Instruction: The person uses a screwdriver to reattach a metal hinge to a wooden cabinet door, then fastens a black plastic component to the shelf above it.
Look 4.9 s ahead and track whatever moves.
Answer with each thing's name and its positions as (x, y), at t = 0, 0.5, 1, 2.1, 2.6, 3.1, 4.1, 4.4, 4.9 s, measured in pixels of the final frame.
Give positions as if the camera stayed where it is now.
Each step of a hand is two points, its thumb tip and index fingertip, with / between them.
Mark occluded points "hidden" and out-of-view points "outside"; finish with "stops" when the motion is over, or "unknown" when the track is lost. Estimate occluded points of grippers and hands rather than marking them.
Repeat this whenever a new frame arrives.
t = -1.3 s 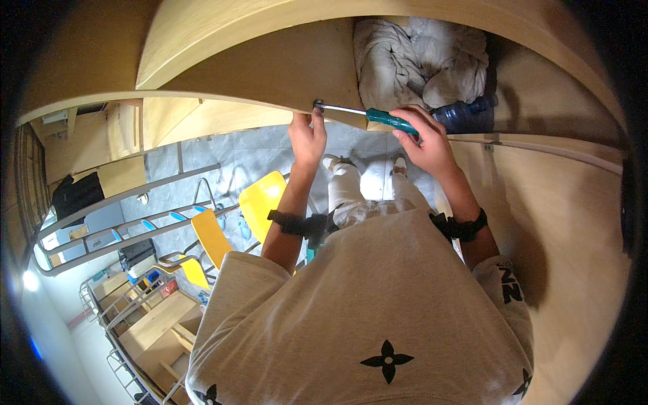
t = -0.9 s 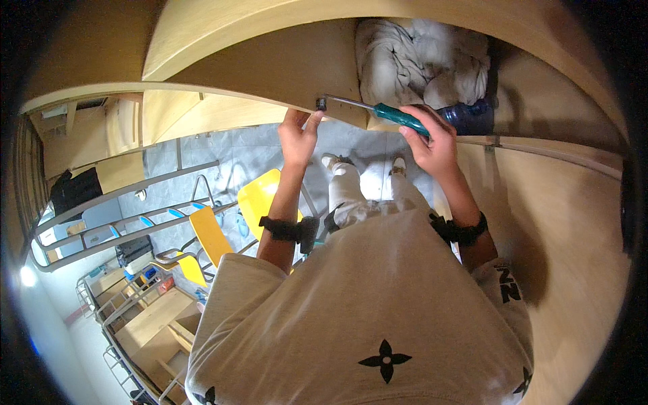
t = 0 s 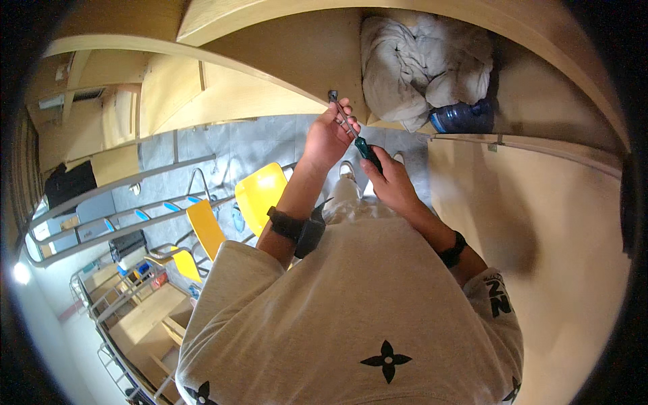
green-handled screwdriver: (359, 143) (343, 147) (337, 147) (376, 127) (375, 117) (377, 124) (384, 101) stops
left hand: (332, 104)/(345, 102) (331, 100)/(349, 99) (332, 100)/(347, 97) (334, 102)/(316, 100) (331, 102)/(318, 97) (332, 102)/(320, 98) stops
right hand: (365, 161)/(367, 148) (343, 165)/(348, 156) (335, 163)/(334, 164) (389, 141)/(386, 123) (392, 127)/(387, 108) (391, 138)/(390, 117) (397, 114)/(395, 95) (406, 105)/(396, 100) (395, 103)/(394, 98)

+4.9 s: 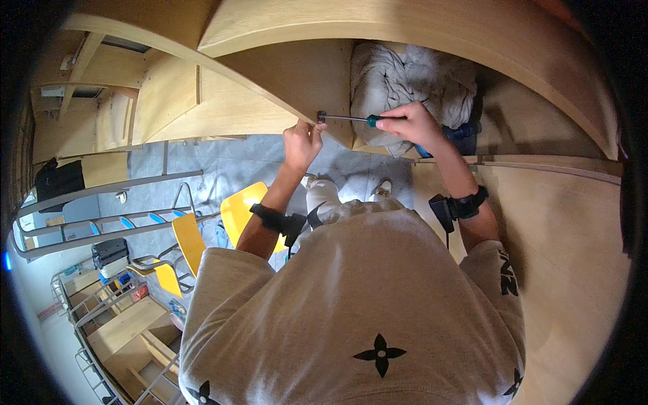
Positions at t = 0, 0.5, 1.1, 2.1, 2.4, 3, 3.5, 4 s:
green-handled screwdriver: (372, 120) (372, 120) (382, 127) (373, 126) (377, 119) (380, 126) (412, 170) (420, 253)
left hand: (321, 122)/(315, 121) (321, 122)/(313, 123) (321, 125)/(312, 119) (328, 124)/(315, 129) (330, 118)/(316, 121) stops
right hand: (382, 126)/(381, 121) (379, 130)/(378, 113) (385, 134)/(385, 132) (377, 132)/(376, 117) (382, 123)/(379, 113) (386, 120)/(382, 133) (410, 170)/(406, 172) (417, 241)/(419, 236)

